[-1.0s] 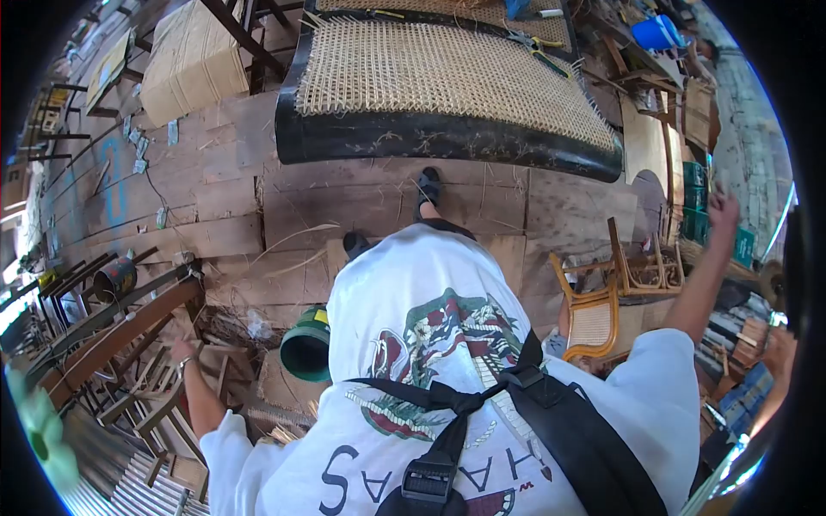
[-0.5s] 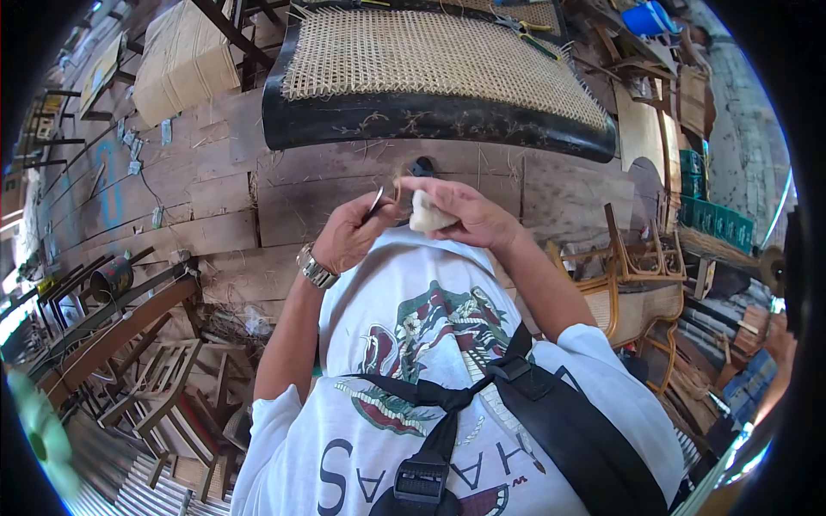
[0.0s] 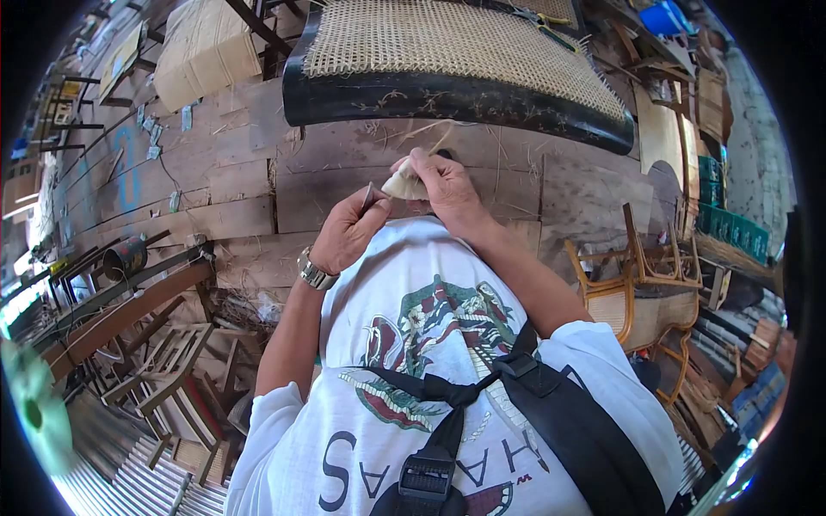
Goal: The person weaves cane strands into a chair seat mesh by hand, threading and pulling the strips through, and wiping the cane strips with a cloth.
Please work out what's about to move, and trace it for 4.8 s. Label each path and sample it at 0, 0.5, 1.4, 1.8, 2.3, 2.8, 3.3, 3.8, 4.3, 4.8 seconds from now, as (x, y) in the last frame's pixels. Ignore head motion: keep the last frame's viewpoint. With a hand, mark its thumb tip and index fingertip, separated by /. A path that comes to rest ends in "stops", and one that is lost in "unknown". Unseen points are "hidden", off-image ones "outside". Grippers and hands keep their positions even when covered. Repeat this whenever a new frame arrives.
small white cloth: (404, 184) (507, 132) (440, 155) (400, 170) (483, 59) (398, 156) (406, 131) (527, 12) outside outside
thin cane strand: (432, 132) (431, 176) (298, 264) (420, 73) (410, 145) (403, 91) (438, 93) (423, 88) (409, 84) (395, 81)
small knife: (368, 199) (310, 231) (315, 125) (320, 87) (316, 241) (335, 207) (353, 176) (334, 132) (313, 83) (220, 93)
left hand: (385, 205)/(391, 212) (352, 225)/(336, 242) (307, 185)/(301, 188) (348, 78)/(359, 74) (333, 238)/(330, 243) (347, 184)/(356, 191) (376, 163)/(359, 184) (291, 324)/(299, 334) (357, 73)/(342, 69) (243, 73)/(246, 76)
right hand: (413, 157)/(392, 176) (529, 115)/(525, 120) (435, 139)/(423, 131) (397, 127)/(383, 152) (513, 37)/(496, 51) (408, 145)/(405, 143) (413, 112)/(401, 118) outside/(529, 5) (419, 6)/(408, 13) (545, 123)/(548, 129)

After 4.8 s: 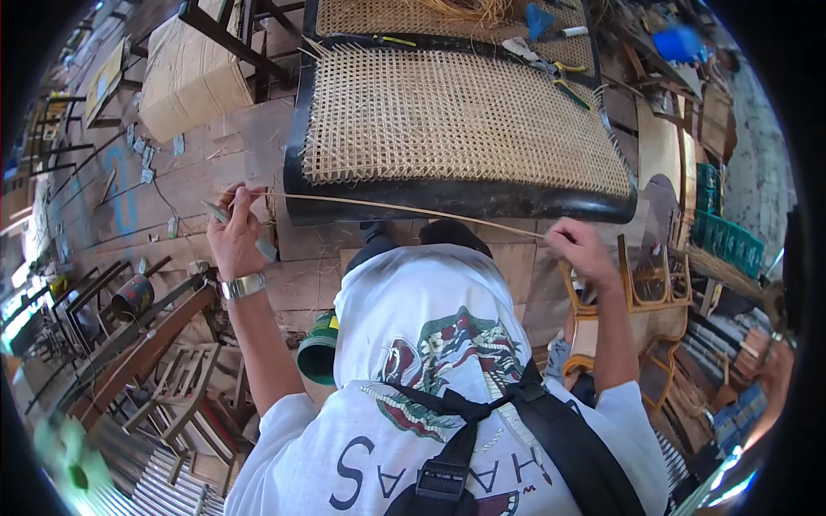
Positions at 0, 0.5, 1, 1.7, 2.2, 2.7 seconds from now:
thin cane strand: (407, 209) (463, 192) (486, 208) (438, 160) (426, 188) (542, 203)
small knife: (219, 213) (215, 148) (425, 173) (392, 127) (392, 156) (416, 154)
left hand: (240, 189)/(243, 185) (240, 123)/(243, 123) (468, 185)/(463, 179) (436, 144)/(434, 140) (421, 173)/(419, 170) (414, 155)/(404, 165)
right hand: (549, 237)/(552, 240) (603, 276)/(606, 276) (511, 221)/(505, 225) (443, 170)/(439, 171) (432, 200)/(428, 192) (547, 230)/(545, 227)

